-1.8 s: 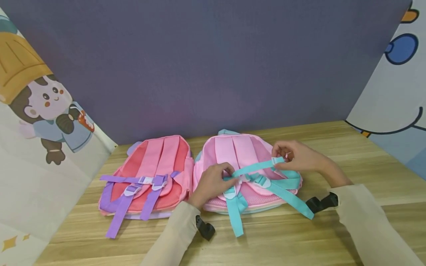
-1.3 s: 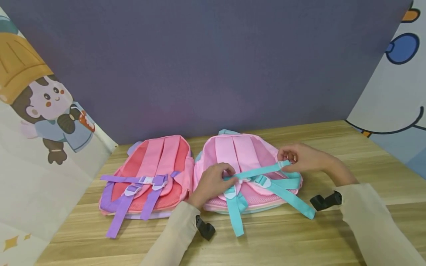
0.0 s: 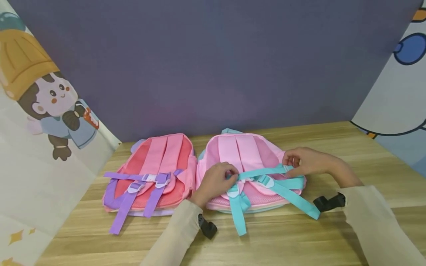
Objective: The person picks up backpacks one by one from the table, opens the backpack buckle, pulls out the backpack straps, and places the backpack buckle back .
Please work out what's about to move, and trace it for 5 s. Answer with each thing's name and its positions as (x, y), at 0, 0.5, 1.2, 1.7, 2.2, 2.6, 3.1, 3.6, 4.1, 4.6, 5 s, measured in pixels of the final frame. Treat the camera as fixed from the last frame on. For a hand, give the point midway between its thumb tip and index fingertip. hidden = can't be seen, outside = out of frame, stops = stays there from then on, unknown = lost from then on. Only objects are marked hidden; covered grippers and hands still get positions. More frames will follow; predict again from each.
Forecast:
light pink backpack with teal straps: (249, 172) (248, 172) (248, 172) (248, 172) (248, 172) (248, 172) (255, 168) (277, 168) (301, 166) (321, 163) (332, 162)
coral pink backpack with purple straps: (152, 175) (152, 175) (152, 175) (152, 175) (152, 175) (154, 176) (163, 173) (183, 174) (205, 173) (226, 172) (237, 172)
left hand: (240, 177) (234, 170) (185, 153) (141, 157) (120, 169) (125, 173) (134, 174) (149, 175) (169, 177) (190, 178) (201, 177)
right hand: (289, 174) (280, 167) (255, 162) (221, 166) (197, 178) (196, 184) (205, 182) (229, 182) (255, 182) (277, 181) (287, 179)

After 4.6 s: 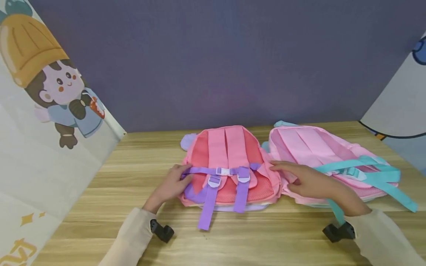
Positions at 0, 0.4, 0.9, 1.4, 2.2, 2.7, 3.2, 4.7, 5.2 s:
light pink backpack with teal straps: (326, 164) (338, 164) (342, 163) stops
coral pink backpack with purple straps: (230, 168) (241, 168) (245, 167) (245, 167) (243, 166) stops
left hand: (193, 172) (204, 171) (209, 169) (213, 165) (238, 167) (237, 172) stops
right hand: (280, 179) (291, 178) (296, 177) (285, 165) (245, 166) (243, 174) stops

